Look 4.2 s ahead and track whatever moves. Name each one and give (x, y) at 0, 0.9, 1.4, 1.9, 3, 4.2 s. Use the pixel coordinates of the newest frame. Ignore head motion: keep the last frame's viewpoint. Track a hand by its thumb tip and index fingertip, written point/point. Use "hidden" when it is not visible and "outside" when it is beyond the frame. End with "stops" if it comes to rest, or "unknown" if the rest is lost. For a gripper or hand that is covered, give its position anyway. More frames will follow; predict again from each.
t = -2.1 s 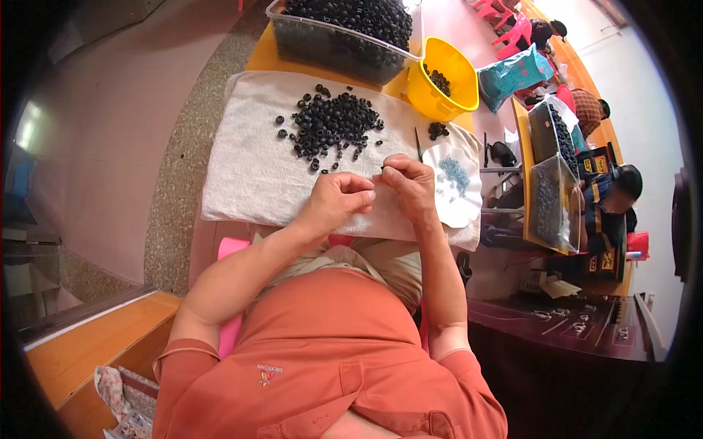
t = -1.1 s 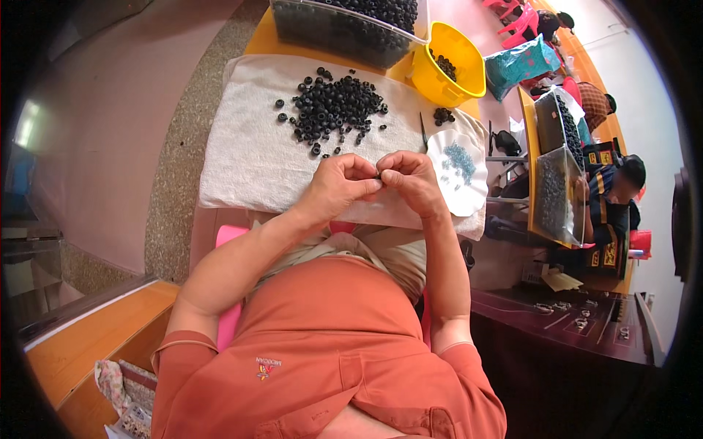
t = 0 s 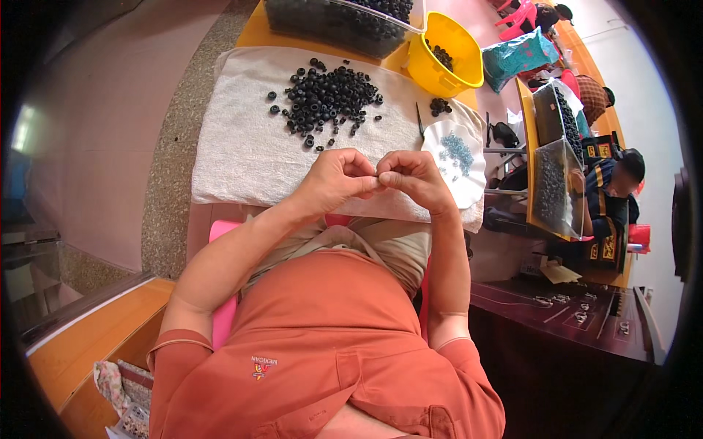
round black plastic cap: (377, 177) (373, 170) (375, 164) (373, 167) (375, 164) (385, 165)
left hand: (377, 181)/(374, 175) (372, 172)/(366, 167) (370, 165)/(363, 163) (371, 168)/(362, 164) (369, 163)/(370, 161) (360, 150)/(365, 154)
right hand: (382, 179)/(382, 178) (379, 164)/(373, 169) (375, 171)/(372, 158) (368, 175)/(374, 160) (368, 170)/(378, 155) (377, 168)/(388, 157)

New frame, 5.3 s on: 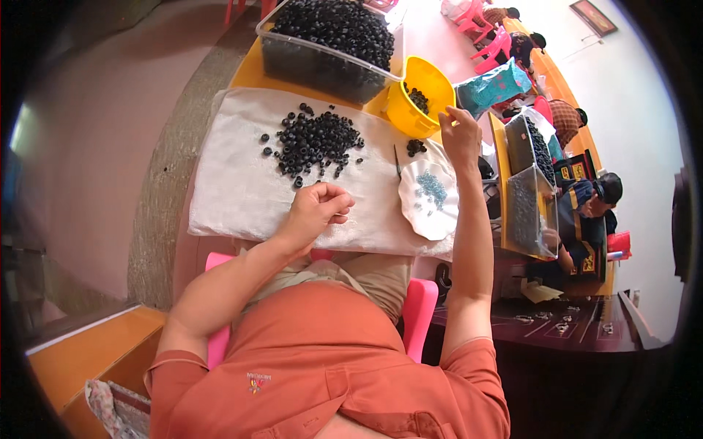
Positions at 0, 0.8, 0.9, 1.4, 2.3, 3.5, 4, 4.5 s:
round black plastic cap: (360, 144) (360, 144) (360, 140) (358, 156) (355, 204) (357, 209) (359, 212) (365, 215)
left hand: (347, 196)/(348, 196) (353, 204)/(352, 204) (352, 204)/(352, 204) (350, 200)/(351, 200) (346, 201)/(347, 199) (350, 207)/(352, 201) (353, 211)/(355, 205) (362, 216)/(364, 211)
right hand: (443, 113)/(449, 106) (363, 149)/(365, 141) (359, 146)/(363, 135) (360, 163)/(361, 150) (346, 211)/(351, 198) (421, 210)/(422, 208) (434, 201)/(435, 199) (390, 203)/(382, 216)

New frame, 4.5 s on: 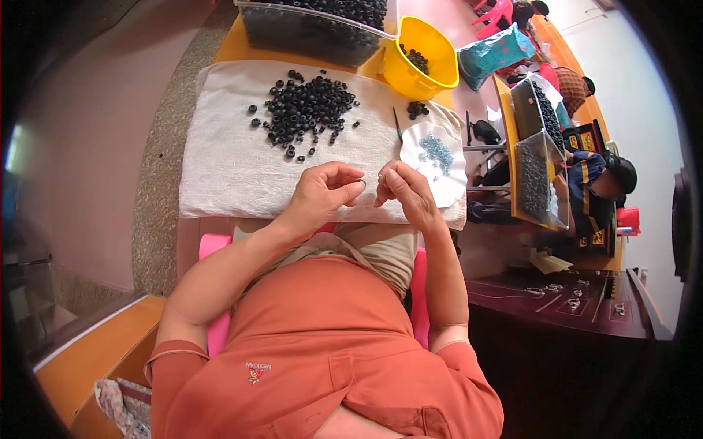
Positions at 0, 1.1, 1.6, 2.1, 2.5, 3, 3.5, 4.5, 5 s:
round black plastic cap: (362, 183) (357, 177) (356, 173) (352, 170) (352, 169) (351, 167) (352, 168) (355, 173) (353, 176)
small black plastic insert: (356, 124) (356, 124) (359, 124) (362, 141) (359, 146) (353, 160) (354, 167) hidden hidden
left hand: (361, 184)/(363, 179) (356, 182)/(354, 173) (354, 176)/(352, 169) (350, 174)/(349, 169) (350, 174)/(348, 168) (349, 172)/(348, 165) (350, 175)/(350, 167) (351, 175)/(352, 171) (351, 177)/(346, 174)
right hand: (391, 169)/(383, 184) (365, 153)/(364, 152) (365, 130)/(358, 122) (367, 141)/(360, 138) (364, 147)/(360, 144) (361, 160)/(357, 158) (359, 172)/(356, 168) (352, 185)/(359, 168) (351, 186)/(358, 173)

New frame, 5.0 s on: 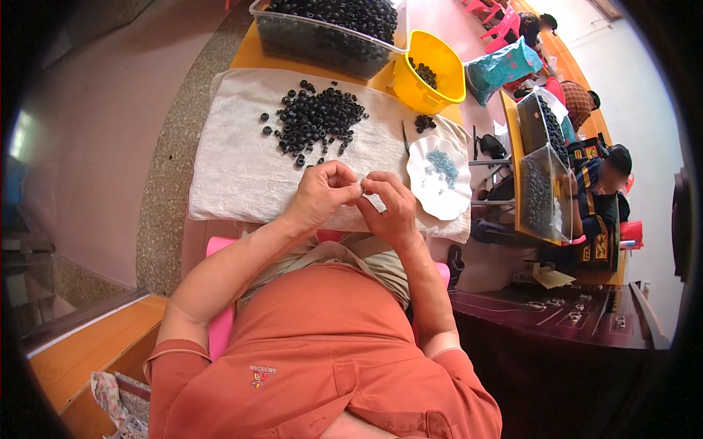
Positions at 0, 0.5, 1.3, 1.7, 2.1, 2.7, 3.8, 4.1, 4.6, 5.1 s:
round black plastic cap: (361, 187) (361, 186) hidden hidden (369, 184) (377, 179) hidden hidden hidden hidden
left hand: (360, 188)/(355, 184) (359, 190)/(356, 183) (360, 184)/(361, 181) (360, 184)/(362, 184) (359, 179)/(361, 180) (355, 174)/(357, 178) (362, 183)/(361, 184) (366, 191)/(365, 192) stops
right hand: (359, 196)/(367, 184) (359, 195)/(366, 182) (360, 191)/(366, 175) (361, 191)/(366, 178) (362, 188)/(369, 175) (373, 181)/(382, 171) (437, 90)/(442, 81) (355, 139)/(354, 128) (343, 138)/(344, 131) (343, 143)/(341, 132)

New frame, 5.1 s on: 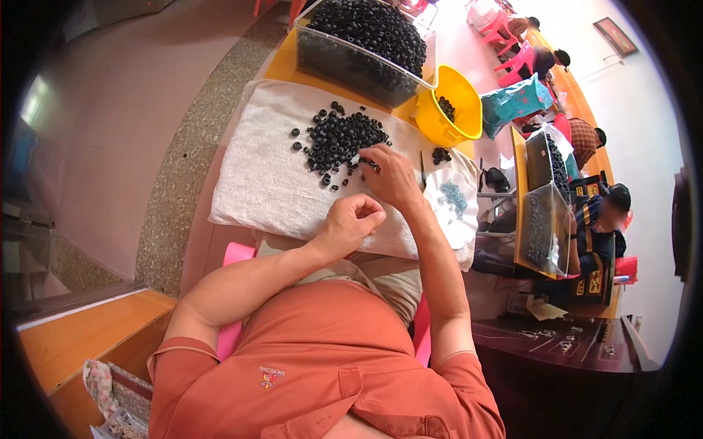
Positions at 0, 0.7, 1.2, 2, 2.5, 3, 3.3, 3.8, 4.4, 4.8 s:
round black plastic cap: (364, 160) (379, 196) (379, 201) (380, 209) (379, 209) (380, 211) (383, 213) (391, 228) (383, 214) (392, 219)
left hand: (383, 215)/(381, 216) (371, 195)/(374, 195) (378, 206)/(375, 204) (375, 204)/(377, 200) (375, 205)/(377, 203) (377, 207)/(377, 204) (379, 210)/(380, 207) (388, 225)/(386, 222) (379, 206)/(376, 207) (387, 215)/(389, 210)
right hand: (366, 166)/(365, 156) (377, 203)/(378, 193) (373, 217)/(379, 205) (439, 216)/(443, 209) (437, 212)/(437, 208) (439, 209)/(434, 201) (431, 205)/(430, 200) (394, 225)/(394, 220) (384, 219)/(388, 207) (375, 181)/(376, 170)

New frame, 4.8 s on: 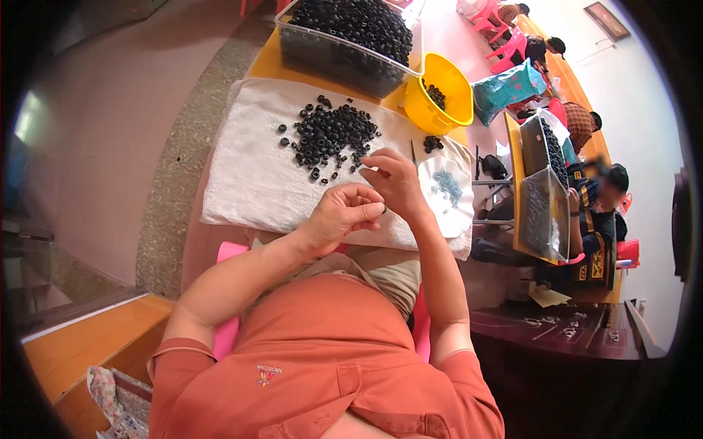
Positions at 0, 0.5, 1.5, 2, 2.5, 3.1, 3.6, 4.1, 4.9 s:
round black plastic cap: (383, 210) (386, 211) (379, 202) (377, 199) (377, 198) (375, 199) (375, 199) (377, 207) (374, 196)
small black plastic insert: hidden (341, 159) (378, 172) (382, 178) (386, 181) (386, 183) (381, 192) (378, 201) (375, 194)
left hand: (377, 205)/(379, 201) (380, 209)/(383, 203) (374, 199)/(375, 196) (371, 196)/(372, 193) (371, 196)/(371, 192) (371, 196)/(370, 193) (371, 196)/(370, 193) (376, 205)/(376, 203) (369, 196)/(368, 192)
right hand: (365, 172)/(365, 161) (348, 163)/(346, 156) (380, 171)/(379, 166) (387, 179)/(382, 173) (391, 179)/(386, 176) (394, 176)/(385, 180) (388, 184)/(383, 183) (383, 198)/(382, 200) (373, 208)/(374, 192)

